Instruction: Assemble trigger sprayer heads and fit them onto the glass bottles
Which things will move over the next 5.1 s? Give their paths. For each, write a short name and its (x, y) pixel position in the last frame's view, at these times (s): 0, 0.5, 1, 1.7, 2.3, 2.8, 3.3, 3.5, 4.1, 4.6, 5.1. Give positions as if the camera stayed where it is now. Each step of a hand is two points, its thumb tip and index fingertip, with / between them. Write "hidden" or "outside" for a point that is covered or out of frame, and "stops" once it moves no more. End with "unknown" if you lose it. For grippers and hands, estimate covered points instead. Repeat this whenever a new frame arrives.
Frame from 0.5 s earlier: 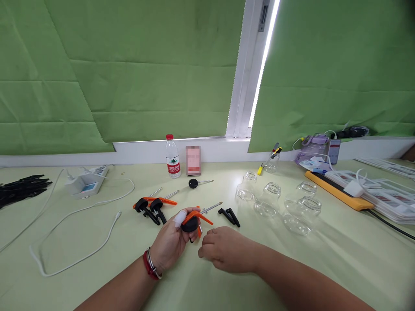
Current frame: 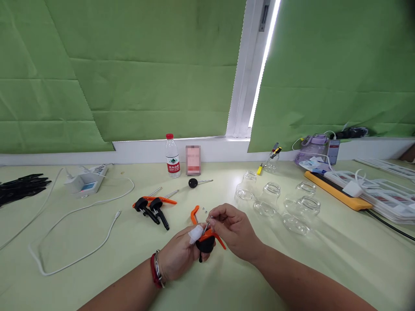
orange and black trigger sprayer head: (205, 241) (205, 242) (203, 237) (204, 244) (192, 216) (189, 215) (189, 218) stops
black plastic nozzle tube: (233, 215) (233, 215) (233, 215) (233, 215) (234, 206) (218, 224) (213, 227) (212, 227) (209, 225) stops
small metal spring: (206, 228) (204, 228) hidden hidden (197, 229) (197, 227) hidden hidden hidden hidden hidden
left hand: (203, 224)/(209, 240) (202, 226)/(207, 242) (200, 222)/(210, 227) (214, 254)/(222, 232) (197, 218)/(198, 208) (196, 216)/(197, 205) (202, 230)/(197, 206) (200, 230)/(198, 208) (201, 226)/(195, 207) (200, 226)/(194, 209) (199, 229)/(195, 214)
right hand: (211, 221)/(211, 219) (205, 226)/(206, 228) (205, 251)/(198, 238) (211, 253)/(202, 243) (237, 209)/(235, 211) (217, 228)/(212, 229) (213, 231)/(208, 232) (212, 231)/(207, 233) (211, 230)/(205, 229) stops

